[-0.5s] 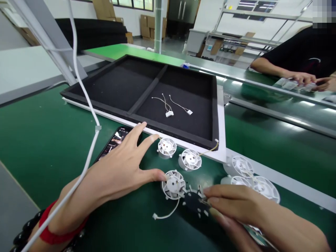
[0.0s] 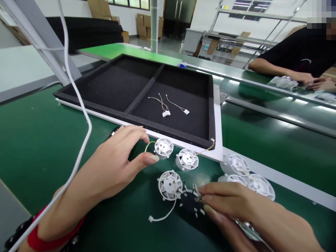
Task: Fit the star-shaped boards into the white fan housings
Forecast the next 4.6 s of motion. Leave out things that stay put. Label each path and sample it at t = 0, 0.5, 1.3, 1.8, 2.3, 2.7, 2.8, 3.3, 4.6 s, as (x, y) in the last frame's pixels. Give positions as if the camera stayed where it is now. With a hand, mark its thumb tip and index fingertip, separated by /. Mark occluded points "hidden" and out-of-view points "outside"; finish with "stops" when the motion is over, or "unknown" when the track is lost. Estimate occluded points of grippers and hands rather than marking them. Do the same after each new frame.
grey star-shaped board with wire: hidden (189, 196) (190, 192) (183, 214) (175, 187) (184, 214) (180, 203) (191, 210) (196, 230)
left hand: (153, 153)/(146, 145) (147, 146)/(147, 125) unknown

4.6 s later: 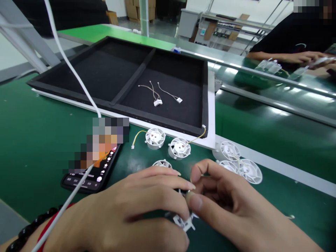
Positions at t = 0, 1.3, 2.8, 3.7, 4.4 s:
grey star-shaped board with wire: (184, 215) (177, 186) (181, 166) (172, 180) (169, 180)
white fan housing with white wire: (162, 169) (162, 169) (162, 169) (170, 182) (169, 182)
left hand: (169, 228)/(175, 251) (173, 188)/(173, 174) (168, 180)/(169, 181) (171, 188)/(173, 169) (168, 191)/(168, 175)
right hand: (174, 202)/(188, 193) (176, 192)/(165, 207) (183, 160)/(187, 182) (178, 169)/(183, 188) (177, 170)/(185, 184)

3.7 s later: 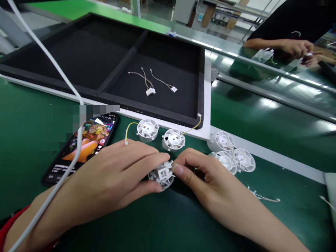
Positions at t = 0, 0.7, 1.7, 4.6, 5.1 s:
grey star-shaped board with wire: (164, 173) (162, 173) (161, 174) (160, 177) (267, 147)
white fan housing with white wire: (162, 176) (162, 175) (161, 175) (160, 178) (267, 151)
left hand: (163, 182)/(165, 162) (161, 184)/(161, 168) (159, 185)/(170, 165) unknown
right hand: (171, 162)/(175, 181) (170, 163)/(178, 176) (182, 171)/(176, 181) (153, 189)/(152, 166) (249, 148)/(259, 141)

